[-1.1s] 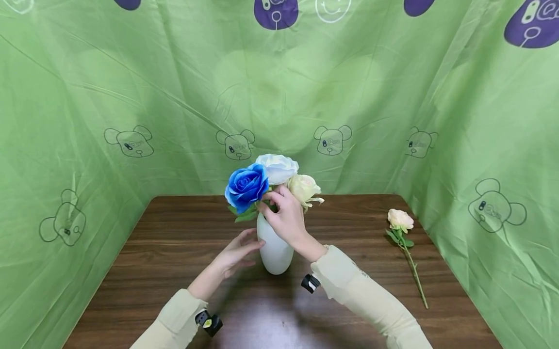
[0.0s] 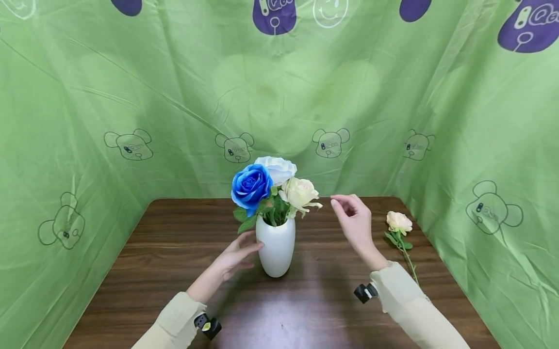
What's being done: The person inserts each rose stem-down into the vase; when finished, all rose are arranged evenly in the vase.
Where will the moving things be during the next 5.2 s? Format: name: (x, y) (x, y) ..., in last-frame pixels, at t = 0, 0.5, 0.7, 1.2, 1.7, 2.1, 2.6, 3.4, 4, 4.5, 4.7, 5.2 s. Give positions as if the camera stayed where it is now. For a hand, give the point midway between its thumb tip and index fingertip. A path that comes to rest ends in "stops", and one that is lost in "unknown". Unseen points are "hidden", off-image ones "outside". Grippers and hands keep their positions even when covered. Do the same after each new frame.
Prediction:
peach rose: (398, 227) (398, 227) (398, 227) (398, 226) (396, 228) (385, 222) (366, 190) (347, 167) (357, 138) (356, 129) (324, 133) (283, 173)
right hand: (332, 201) (360, 211) (371, 219) (402, 239) (405, 256) (394, 247) (370, 224) (344, 213) (333, 189) (317, 177) (302, 186) (278, 213)

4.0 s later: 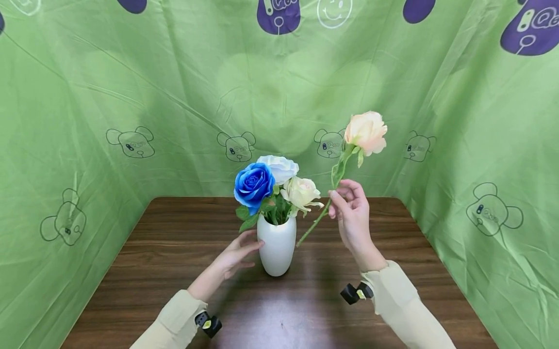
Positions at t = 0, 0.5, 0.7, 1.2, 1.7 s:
peach rose: (364, 138) (364, 128) (331, 131) (288, 171) (295, 178)
right hand: (335, 189) (320, 176) (305, 185) (280, 212) (281, 212)

